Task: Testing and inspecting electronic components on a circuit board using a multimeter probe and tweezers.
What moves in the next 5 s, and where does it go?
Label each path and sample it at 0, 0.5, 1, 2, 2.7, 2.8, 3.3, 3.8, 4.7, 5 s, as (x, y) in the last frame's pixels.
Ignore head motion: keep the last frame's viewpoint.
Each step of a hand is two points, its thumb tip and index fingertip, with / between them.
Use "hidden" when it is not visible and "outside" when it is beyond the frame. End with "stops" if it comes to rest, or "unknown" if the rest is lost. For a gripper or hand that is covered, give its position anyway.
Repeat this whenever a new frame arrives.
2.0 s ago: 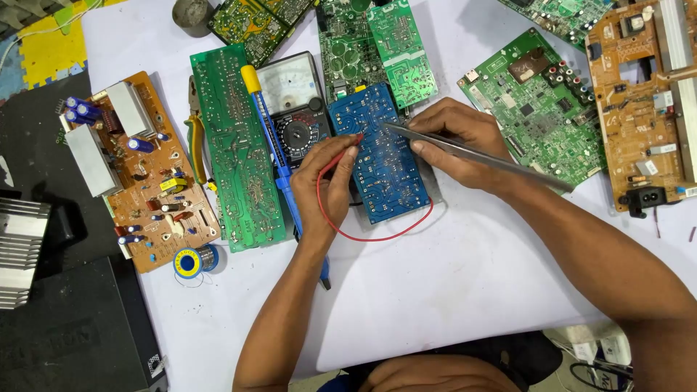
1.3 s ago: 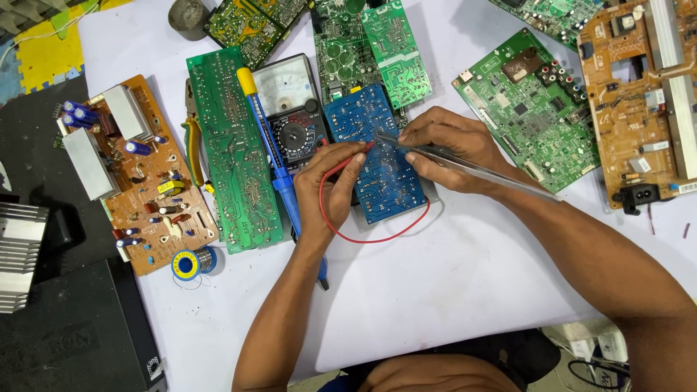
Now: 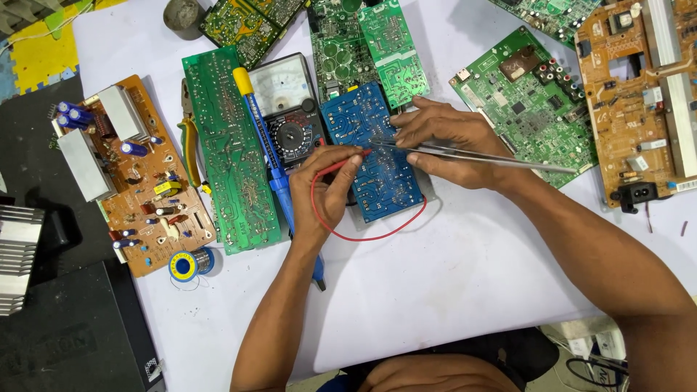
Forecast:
red multimeter probe with lead: (341, 163) (339, 164) (337, 162) (340, 162) (328, 157) (327, 157) (330, 157) (335, 163) (347, 170) (353, 173)
long metal tweezers: (472, 157) (469, 152) (458, 164) (477, 148) (444, 147) (446, 151) (452, 147) (485, 139) (484, 132) (486, 132)
left hand: (360, 158)/(362, 151) (358, 158)/(360, 152) (354, 155)/(357, 149) (357, 156)/(357, 150) (341, 146)/(340, 140) (340, 147)/(341, 142) (346, 148)/(346, 142) (354, 156)/(356, 150) (367, 167)/(367, 159) (374, 169)/(376, 161)
right hand: (407, 158)/(404, 149) (408, 151)/(403, 138) (395, 154)/(392, 140) (411, 146)/(407, 138) (392, 141)/(389, 123) (391, 145)/(386, 128) (396, 141)/(391, 126) (419, 145)/(417, 141) (418, 142)/(411, 132) (418, 145)/(407, 138)

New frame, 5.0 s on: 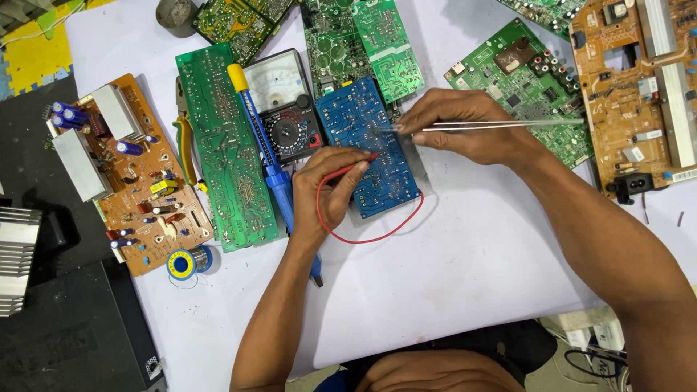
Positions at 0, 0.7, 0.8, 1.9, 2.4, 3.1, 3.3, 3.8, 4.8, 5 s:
red multimeter probe with lead: (347, 169) (338, 162) (345, 167) (341, 170) (330, 160) (335, 162) (331, 160) (331, 159) stops
long metal tweezers: (479, 125) (475, 121) (479, 116) (482, 117) (489, 107) (483, 114) (475, 113) (477, 115) (442, 164) (436, 160)
left hand: (368, 164)/(370, 156) (357, 155)/(359, 147) (365, 163)/(367, 155) (363, 168)/(365, 162) (346, 154)/(349, 148) (353, 156)/(354, 148) (349, 152)/(351, 146) (349, 153)/(351, 143) (348, 149)/(350, 142) (346, 145)/(347, 137)
right hand: (412, 139)/(401, 132) (414, 144)/(404, 134) (416, 136)/(407, 127) (423, 148)/(414, 140) (423, 118)/(414, 109) (418, 129)/(413, 120) (416, 134)/(411, 125) (416, 135)/(410, 127) (386, 152)/(381, 137) (385, 145)/(376, 132)

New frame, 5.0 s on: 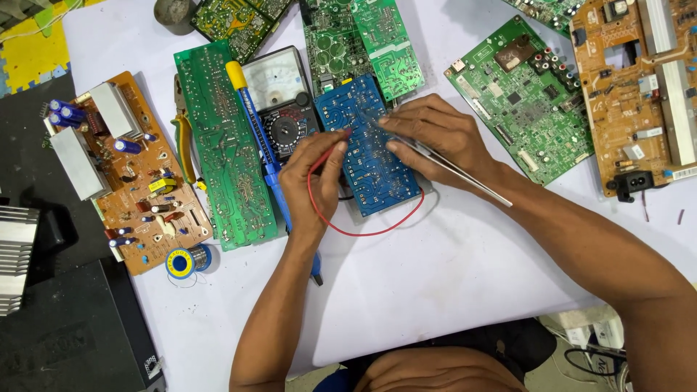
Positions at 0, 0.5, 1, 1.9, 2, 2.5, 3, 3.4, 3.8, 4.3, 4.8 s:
long metal tweezers: (437, 158) (438, 155) (443, 145) (443, 137) (441, 147) (449, 145) (441, 153) (442, 152) (458, 147) (470, 146) (469, 148)
left hand: (346, 143)/(347, 134) (337, 138)/(337, 128) (335, 138)/(335, 130) (338, 140)/(338, 132) (339, 140)/(339, 133) (338, 142)/(340, 138) (337, 146)/(339, 142) (330, 147)/(331, 141) (335, 150)/(336, 145) (350, 154)/(351, 146) (356, 154)/(358, 146)
right hand: (385, 143)/(376, 129) (388, 141)/(376, 127) (392, 133)/(384, 116) (394, 127)/(389, 108) (387, 141)/(380, 126) (395, 135)/(388, 125) (390, 145)/(383, 134) (391, 146)/(385, 138) (398, 139)/(396, 135) (410, 128)/(410, 124) (407, 143)/(407, 140)

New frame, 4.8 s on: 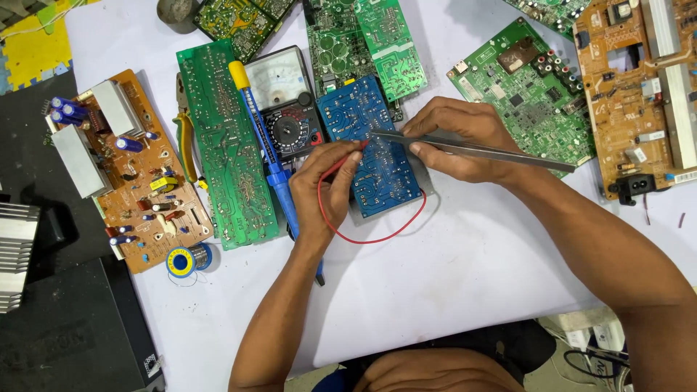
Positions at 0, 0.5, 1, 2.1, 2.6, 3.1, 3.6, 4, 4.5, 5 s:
red multimeter probe with lead: (342, 160) (332, 157) (325, 153) (339, 160) (333, 159) (340, 164) (338, 166) (336, 164) (342, 167) (343, 167)
long metal tweezers: (472, 150) (455, 148) (435, 148) (451, 189) (467, 182) (472, 178) (483, 176) (480, 176) stops
left hand: (358, 155)/(360, 146) (346, 149)/(348, 143) (338, 144)/(339, 137) (357, 154)/(358, 146) (350, 154)/(351, 144) (360, 161)/(360, 153) (360, 162)/(359, 156) (357, 159)/(359, 152) (364, 163)/(364, 157) (364, 164)/(364, 156)
right hand: (410, 144)/(409, 141) (398, 134)/(395, 122) (395, 135)/(388, 120) (407, 170)/(404, 162) (416, 169)/(415, 160) (420, 170)/(418, 161) (426, 174)/(428, 169) (424, 173)/(420, 168) (419, 167)/(417, 160) (419, 162)/(416, 152)

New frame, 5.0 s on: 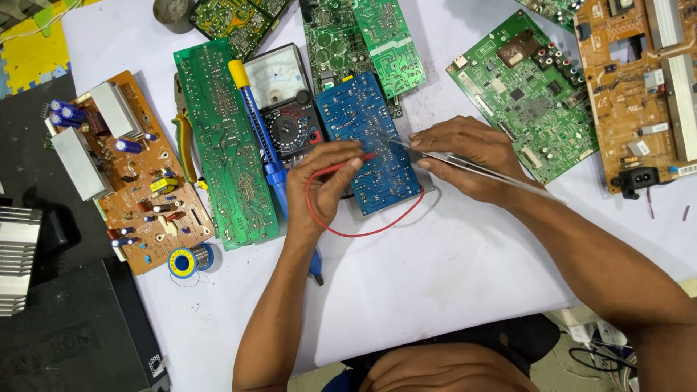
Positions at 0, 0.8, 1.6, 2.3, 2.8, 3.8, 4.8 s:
long metal tweezers: (477, 169) (475, 170) (469, 163) (480, 173) (485, 182) (471, 179) (468, 177)
right hand: (418, 159)/(415, 149) (418, 162)/(417, 152) (414, 156)/(409, 141) (420, 167)/(416, 161) (426, 166)/(427, 163) (418, 166)/(416, 159) (420, 161)/(418, 153)

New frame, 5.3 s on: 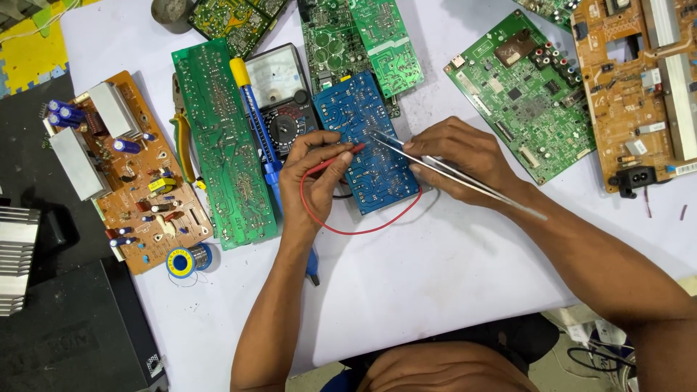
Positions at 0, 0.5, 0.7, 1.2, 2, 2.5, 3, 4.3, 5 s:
red multimeter probe with lead: (334, 159) (335, 161) (330, 159) (336, 161) (327, 156) (329, 158) (330, 157) (320, 150) (328, 154)
long metal tweezers: (458, 175) (467, 174) (465, 166) (458, 169) (468, 169) (454, 170) (461, 171) (469, 165) (457, 170)
left hand: (350, 155)/(348, 144) (350, 156)/(350, 148) (348, 152)/(347, 146) (353, 157)/(353, 151) (344, 149)/(342, 141) (346, 148)/(344, 140) (344, 148)/(342, 140) (335, 141)/(332, 132) (343, 146)/(341, 138)
right hand: (410, 165)/(405, 151) (408, 165)/(405, 156) (412, 154)/(409, 142) (408, 160)/(403, 147) (412, 159)/(407, 146) (408, 162)/(401, 143) (412, 159)/(405, 139) (415, 154)/(410, 136) (411, 166)/(403, 149)

